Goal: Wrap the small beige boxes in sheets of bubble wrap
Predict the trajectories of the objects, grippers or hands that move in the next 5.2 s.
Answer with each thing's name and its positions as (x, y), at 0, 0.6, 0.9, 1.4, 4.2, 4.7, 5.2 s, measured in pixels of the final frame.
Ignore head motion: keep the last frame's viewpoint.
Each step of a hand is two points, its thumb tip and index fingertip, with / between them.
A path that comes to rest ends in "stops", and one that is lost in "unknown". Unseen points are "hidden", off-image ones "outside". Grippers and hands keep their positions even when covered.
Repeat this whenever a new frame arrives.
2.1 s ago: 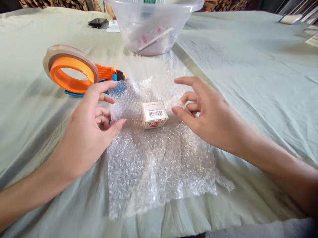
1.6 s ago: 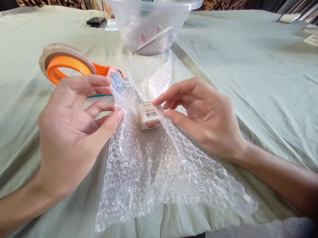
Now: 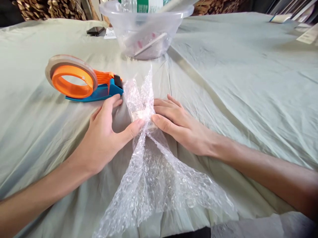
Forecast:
bubble wrap sheet: (151, 159) (149, 161) (150, 164) (152, 167) (149, 144) (140, 133) (147, 134)
left hand: (139, 120)/(123, 95) (140, 124)/(147, 104) (143, 125)/(154, 119) (130, 139)/(157, 116) unknown
right hand: (149, 114)/(147, 125) (151, 118)/(151, 105) (153, 121)/(155, 112) (157, 132)/(147, 114) (153, 156)/(156, 150) (144, 138)/(163, 142) (155, 131)/(170, 138)

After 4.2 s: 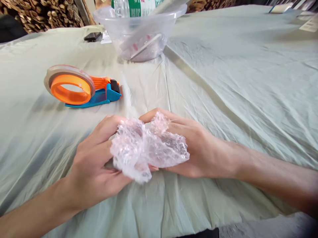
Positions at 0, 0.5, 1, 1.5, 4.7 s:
bubble wrap sheet: (146, 147) (136, 137) (143, 138) (141, 137) (144, 135)
right hand: (149, 159)/(151, 153) (139, 142)/(158, 145) (148, 135)/(163, 141) (149, 158)/(143, 138) (218, 149)/(211, 147)

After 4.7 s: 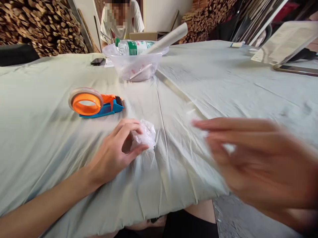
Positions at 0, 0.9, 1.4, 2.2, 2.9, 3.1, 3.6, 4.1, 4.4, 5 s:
strip of clear tape: (193, 118) (149, 132) (146, 132) (143, 132) hidden hidden hidden hidden hidden hidden
left hand: (146, 144)/(141, 133) (140, 141)/(145, 136) (140, 140)/(142, 129) (140, 139)/(142, 121) (138, 136)/(143, 120) (139, 137)/(142, 118) (142, 142)/(138, 113) (142, 144)/(140, 116) (125, 135)/(131, 108) (138, 144)/(134, 111)
right hand: (187, 137)/(182, 136) (155, 134)/(150, 140) (157, 142)/(149, 144) (154, 141)/(147, 142) (144, 134)/(139, 118) (143, 135)/(139, 120) (144, 141)/(141, 108) (144, 141)/(142, 109) (148, 135)/(141, 110) (146, 149)/(136, 114)

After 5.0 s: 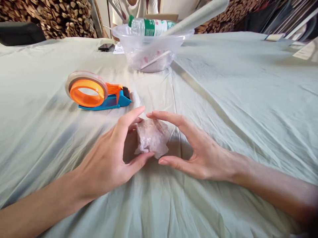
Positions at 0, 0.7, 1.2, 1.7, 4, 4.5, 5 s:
bubble wrap sheet: (152, 138) (158, 147) (158, 147) (152, 141) (140, 139) (142, 140) (144, 141)
strip of clear tape: hidden (166, 131) (166, 132) (174, 138) hidden hidden hidden
left hand: (146, 151)/(147, 108) (138, 149)/(178, 125) (137, 149)/(173, 123) (137, 144)/(159, 117) (135, 131)/(131, 134) unknown
right hand: (157, 161)/(150, 113) (177, 137)/(173, 146) (175, 134)/(173, 143) (186, 131)/(180, 142) outside (274, 211)/(253, 147) unknown

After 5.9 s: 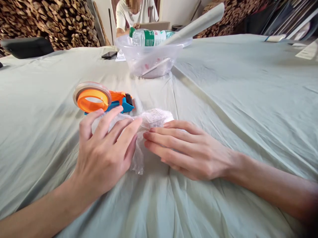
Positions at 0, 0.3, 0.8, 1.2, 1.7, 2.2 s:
small beige box: hidden (151, 113) (153, 116) (158, 121) (158, 124) (159, 126)
bubble wrap sheet: (147, 129) (144, 120) (163, 140) (164, 149) (162, 154) (161, 147)
left hand: (132, 136)/(139, 123) (135, 134)/(128, 106) (151, 155)/(148, 143) (139, 147)/(146, 124) (139, 144)/(145, 119) (145, 148)/(136, 128)
right hand: (164, 150)/(149, 143) (170, 123)/(162, 116) (168, 121)/(166, 128) (164, 142)/(157, 109) (164, 132)/(156, 104) (166, 131)/(155, 114)

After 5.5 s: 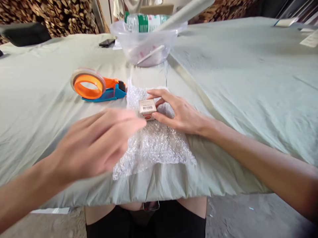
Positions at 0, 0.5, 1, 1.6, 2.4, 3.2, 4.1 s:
small beige box: (148, 109) (147, 114) (143, 121) (141, 124) (138, 130) (148, 108) (137, 116)
bubble wrap sheet: (152, 134) (147, 134) (144, 139) stops
left hand: (128, 130)/(144, 121) (132, 129)/(135, 104) (134, 129)/(139, 113) (135, 133)/(138, 112) (136, 137)/(142, 118) (123, 124)/(132, 102) (132, 127)/(133, 106)
right hand: (152, 115)/(145, 93) (152, 122)/(144, 96) (154, 126)/(140, 106) (151, 130)/(142, 118) (149, 136)/(140, 121) (160, 119)/(152, 98) (146, 131)/(141, 101)

